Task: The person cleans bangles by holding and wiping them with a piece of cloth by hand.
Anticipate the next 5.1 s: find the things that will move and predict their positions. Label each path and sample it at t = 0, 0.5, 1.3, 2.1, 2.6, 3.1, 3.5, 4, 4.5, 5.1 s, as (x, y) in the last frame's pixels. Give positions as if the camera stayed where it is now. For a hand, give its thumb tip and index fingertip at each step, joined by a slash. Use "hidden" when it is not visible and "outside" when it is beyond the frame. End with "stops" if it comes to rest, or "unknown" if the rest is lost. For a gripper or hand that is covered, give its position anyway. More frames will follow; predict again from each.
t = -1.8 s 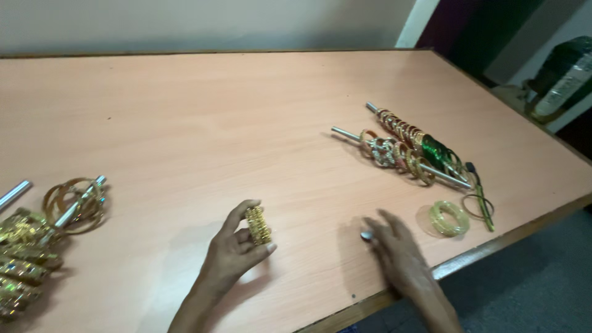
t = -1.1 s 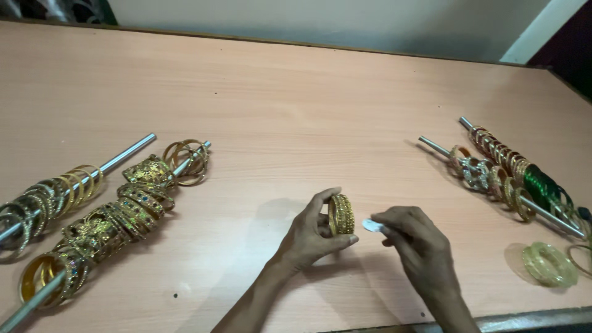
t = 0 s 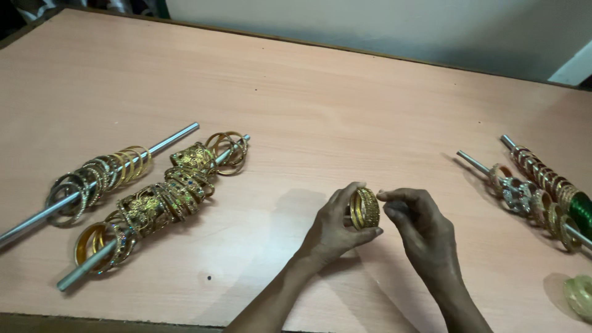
pair of gold studded bangles: (364, 209) (359, 211) (369, 224) (365, 212) (370, 214) (366, 206) (361, 205) stops
small white cloth: (388, 209) hidden hidden hidden hidden hidden hidden (378, 220) (374, 207) (370, 223)
left hand: (384, 232)/(363, 182) (381, 236)/(371, 190) (385, 253)/(380, 194) (383, 238)/(365, 185) (385, 242)/(369, 188) (384, 232)/(364, 178) (380, 228)/(359, 180) (379, 228)/(358, 181) (376, 234)/(356, 184) (377, 228)/(357, 180)
right hand: (390, 211)/(390, 195) (377, 209)/(367, 192) (385, 217)/(377, 195) (390, 219)/(379, 204) (397, 221)/(384, 207) (389, 218)/(381, 204) (382, 217)/(374, 202) (387, 221)/(383, 208) (383, 212)/(379, 198) (379, 223)/(375, 209)

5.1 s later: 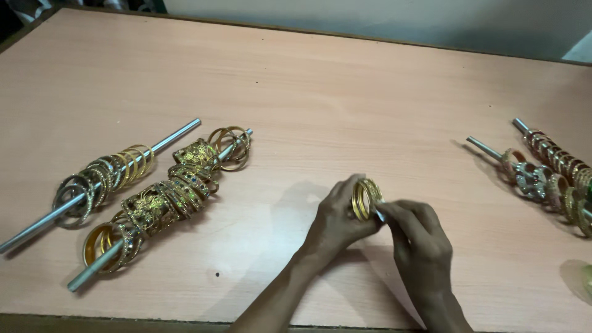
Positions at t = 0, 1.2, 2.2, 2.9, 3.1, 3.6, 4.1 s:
pair of gold studded bangles: (366, 198) (353, 190) (356, 190) (348, 184) (345, 185) (342, 184) (340, 183)
small white cloth: (379, 215) (376, 210) (379, 196) (378, 196) (365, 195) (369, 192) (376, 190)
left hand: (386, 220)/(365, 172) (360, 183)/(345, 173) (357, 181)/(352, 172) (331, 170)/(344, 172) (330, 168)/(344, 172) (327, 170)/(340, 171) (324, 168)/(339, 170)
right hand: (388, 215)/(384, 201) (383, 213)/(380, 202) (383, 202)/(382, 192) (382, 203)/(382, 192) (371, 203)/(370, 188) (376, 199)/(374, 188) (378, 197)/(377, 186)

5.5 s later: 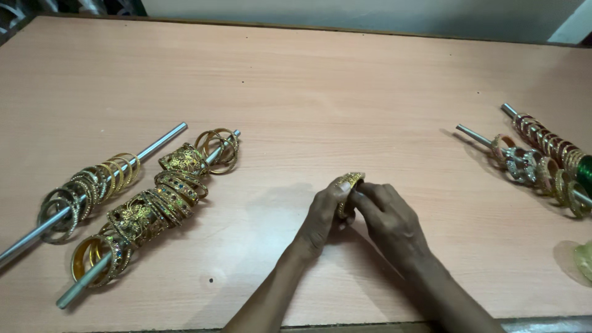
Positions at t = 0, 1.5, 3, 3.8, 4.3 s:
pair of gold studded bangles: (349, 191) (359, 190) (339, 173) (340, 171) (347, 178)
left hand: (344, 184)/(362, 183) (348, 184)/(365, 193) (325, 159)/(348, 164) (353, 182)/(359, 174) (354, 176)/(359, 191)
right hand: (361, 202)/(352, 190) (347, 224)/(341, 208) (333, 198)/(333, 188) (374, 167)/(369, 156) (363, 171)/(358, 160)

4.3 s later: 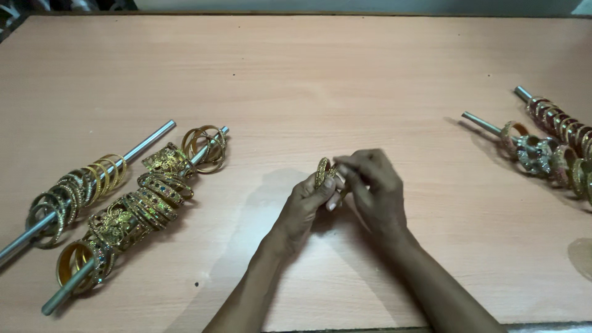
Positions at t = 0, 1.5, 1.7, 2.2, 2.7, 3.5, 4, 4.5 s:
pair of gold studded bangles: (327, 178) (312, 167) (318, 173) (326, 181) (308, 181) (232, 212) (229, 218) (229, 218)
left hand: (334, 176)/(342, 192) (286, 157)/(299, 169) (291, 159)/(305, 173) (311, 163)/(319, 180) (296, 173)/(298, 163) (224, 204)/(216, 196) (265, 212)/(251, 189) (405, 285)/(371, 233)
right hand: (344, 170)/(340, 158) (328, 188)/(329, 183) (357, 157)/(354, 161) (341, 179)/(333, 192) (356, 159)/(352, 164) (343, 167)/(339, 165) (364, 208)/(353, 203) (396, 247)/(387, 240)

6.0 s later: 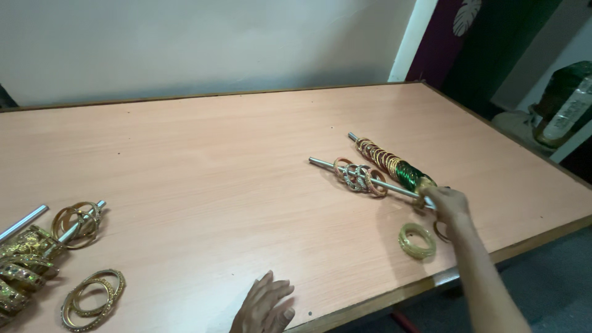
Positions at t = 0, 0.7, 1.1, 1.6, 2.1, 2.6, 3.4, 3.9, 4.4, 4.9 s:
small white cloth: hidden hidden hidden hidden (230, 205) (213, 215) hidden hidden hidden hidden
set of gold textured bangles: (424, 196) (398, 194) (256, 246) (223, 228) (192, 217) (209, 221) (216, 231) (218, 230) (218, 234) (217, 235)
left hand: (291, 304)/(289, 289) (278, 289)/(276, 269) (235, 271)/(229, 224) (187, 251)/(197, 210) (142, 218)/(161, 193) (175, 219)/(176, 195) (192, 226)/(198, 202) (195, 220)/(199, 195) (200, 227)/(208, 205) (203, 231)/(207, 203)
right hand: (421, 191)/(421, 197) (399, 212)/(395, 211) (251, 283)/(250, 269) (202, 258)/(203, 252) (234, 185)/(222, 193) (209, 221)/(205, 210) (214, 231)/(203, 221) (204, 222)/(200, 216) (211, 216)/(212, 211) (215, 222)/(214, 221)

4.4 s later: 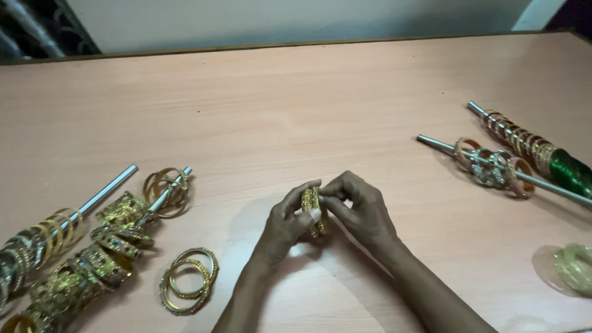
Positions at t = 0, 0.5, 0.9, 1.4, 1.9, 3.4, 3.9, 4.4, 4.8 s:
small white cloth: hidden hidden (313, 204) (310, 198) (310, 207) (311, 211) (317, 204) (329, 194) (337, 198)
set of gold textured bangles: (314, 212) (314, 212) (309, 207) (311, 211) (302, 203) (308, 205) (319, 215) (319, 211) (316, 209)
left hand: (318, 212)/(317, 183) (319, 217)/(318, 182) (326, 224)/(308, 183) (333, 225)/(309, 186) (321, 218)/(305, 184) (327, 222)/(309, 185) (338, 235)/(319, 188) (336, 233)/(319, 188) (335, 232)/(314, 183)
right hand: (324, 199)/(326, 193) (325, 204)/(324, 203) (319, 205)/(308, 194) (320, 197)/(307, 190) (317, 207)/(305, 199) (317, 212)/(306, 199) (325, 209)/(311, 195) (336, 191)/(333, 180) (345, 201)/(330, 185)

